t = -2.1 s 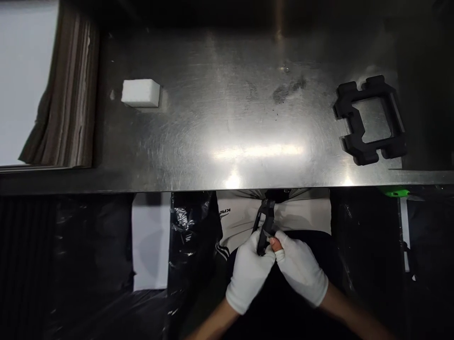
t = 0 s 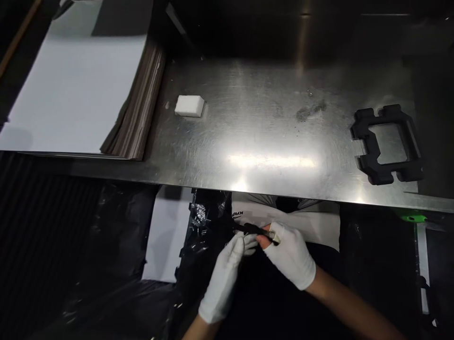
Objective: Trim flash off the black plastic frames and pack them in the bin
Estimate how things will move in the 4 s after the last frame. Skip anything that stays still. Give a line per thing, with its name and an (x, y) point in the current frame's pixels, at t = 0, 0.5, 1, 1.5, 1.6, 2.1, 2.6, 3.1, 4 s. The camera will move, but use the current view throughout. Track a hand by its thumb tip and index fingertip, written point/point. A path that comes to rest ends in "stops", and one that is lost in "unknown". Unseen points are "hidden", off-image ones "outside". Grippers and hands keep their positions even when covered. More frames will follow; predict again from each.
black plastic frame: (254, 232) (251, 233) (254, 236) (255, 235) (255, 235) (255, 234) (231, 187) (264, 165) (263, 169)
small metal trimming knife: (273, 238) (277, 252) (279, 258) (280, 258) (280, 258) (294, 242) (335, 208) (273, 200) (308, 159)
left hand: (239, 231)/(249, 238) (273, 252)/(266, 244) (275, 256)/(267, 247) (273, 253)/(263, 257) (274, 253)/(263, 257) (272, 247)/(264, 257) (189, 156)/(255, 203) (264, 176)/(261, 200) (282, 200)/(270, 205)
right hand: (258, 237)/(260, 234) (279, 251)/(282, 266) (281, 258)/(286, 270) (283, 259)/(287, 270) (283, 259)/(286, 270) (295, 247)/(294, 258) (329, 208)/(325, 216) (278, 198)/(276, 191) (313, 163)/(312, 160)

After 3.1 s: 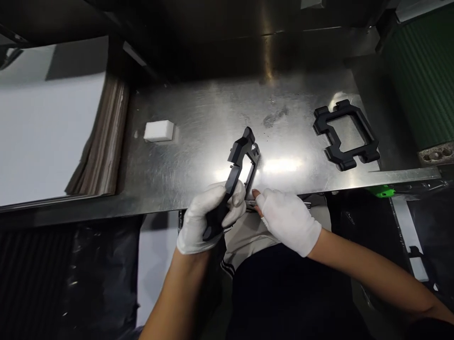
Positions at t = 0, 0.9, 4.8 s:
black plastic frame: (238, 175) (236, 178) (158, 233)
small metal trimming knife: (255, 207) (281, 161) (281, 151)
left hand: (228, 185)/(235, 208) (255, 204)/(246, 211) unknown
right hand: (259, 203)/(258, 197) (286, 164)/(285, 161) (284, 153)/(286, 152)

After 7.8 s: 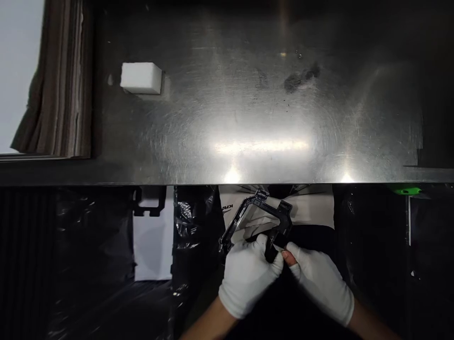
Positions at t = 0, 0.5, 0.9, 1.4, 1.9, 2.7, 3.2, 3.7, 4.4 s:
black plastic frame: (256, 227) (256, 227) (254, 226) (250, 233) (252, 231) (258, 234) (259, 232) (175, 236) (293, 154)
small metal trimming knife: (279, 249) (281, 248) (285, 242) (305, 245) (307, 247) (285, 255) (290, 249) (304, 237) (286, 173)
left hand: (275, 248)/(265, 247) (275, 244)/(266, 251) (276, 241)/(265, 251) (235, 226)/(259, 255) (263, 251)/(265, 257) (275, 257)/(270, 250) (278, 253)/(272, 246) (88, 339)/(179, 298) (296, 166)/(294, 184)
right hand: (282, 251)/(285, 269) (282, 248)/(285, 268) (286, 245)/(288, 260) (297, 247)/(308, 263) (301, 249)/(306, 265) (290, 260)/(288, 270) (294, 253)/(290, 264) (303, 242)/(303, 252) (293, 179)/(288, 169)

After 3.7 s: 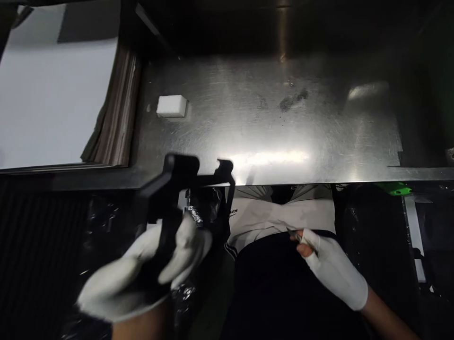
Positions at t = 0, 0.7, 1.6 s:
black plastic frame: (190, 208) (276, 152) (245, 163)
small metal trimming knife: (298, 235) (281, 176) (305, 141)
left hand: (136, 258)/(188, 255) (278, 159)/(280, 176) (196, 167)/(213, 188)
right hand: (296, 238)/(297, 251) (286, 181)/(283, 173) (297, 145)/(293, 129)

